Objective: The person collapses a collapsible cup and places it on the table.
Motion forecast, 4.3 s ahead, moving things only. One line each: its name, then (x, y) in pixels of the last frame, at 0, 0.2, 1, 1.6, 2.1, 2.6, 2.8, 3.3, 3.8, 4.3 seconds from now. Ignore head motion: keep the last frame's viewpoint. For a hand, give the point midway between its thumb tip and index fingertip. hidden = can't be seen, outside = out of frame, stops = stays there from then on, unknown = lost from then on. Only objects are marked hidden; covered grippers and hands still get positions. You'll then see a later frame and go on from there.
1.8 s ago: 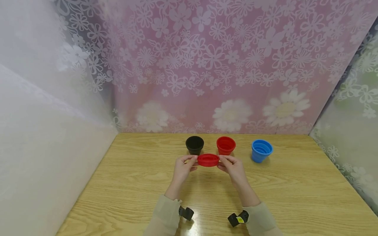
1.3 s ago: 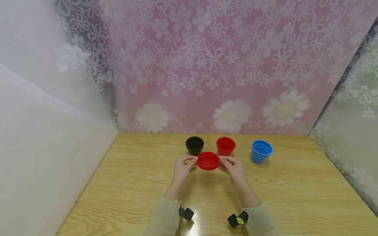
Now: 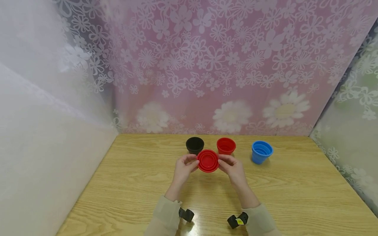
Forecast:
red collapsible cup: (208, 161) (207, 161) (203, 161) (186, 161) (176, 161) (170, 156) stops
left hand: (202, 159) (202, 158) (198, 158) (181, 159) (172, 159) (167, 156) (167, 154) (166, 153) (167, 154) (169, 151)
right hand: (221, 157) (222, 157) (216, 159) (198, 159) (187, 158) (182, 155) stops

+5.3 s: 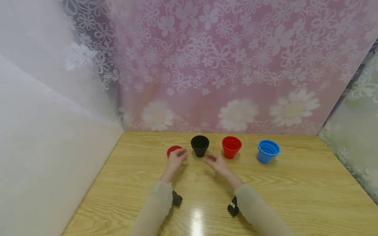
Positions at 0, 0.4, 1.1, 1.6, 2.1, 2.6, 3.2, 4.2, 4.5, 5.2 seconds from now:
black collapsible cup: (200, 146) (200, 146) (200, 146) (201, 147) (206, 153) (210, 157) (212, 161) (212, 164) (214, 164) (216, 167)
left hand: (191, 151) (194, 147) (198, 145) (200, 147) (202, 153) (205, 154) (207, 155) (208, 156) (210, 155) (213, 159)
right hand: (209, 156) (213, 149) (210, 145) (210, 148) (216, 153) (221, 155) stops

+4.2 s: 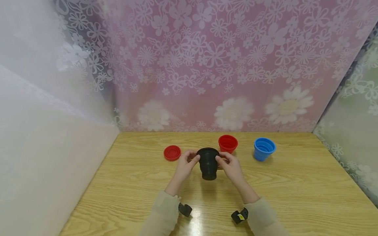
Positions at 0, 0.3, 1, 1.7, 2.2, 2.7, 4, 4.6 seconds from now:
black collapsible cup: (209, 163) (210, 163) (212, 166) (211, 166) (209, 166) (210, 164) (214, 159) (211, 156)

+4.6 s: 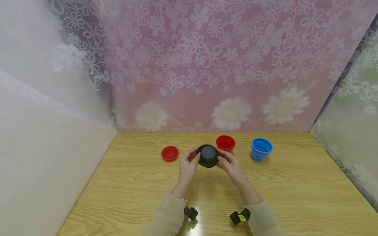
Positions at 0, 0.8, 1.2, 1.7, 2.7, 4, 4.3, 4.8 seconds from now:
black collapsible cup: (208, 156) (210, 156) (208, 155) (205, 152) (211, 157) (209, 161) (210, 163) (210, 165)

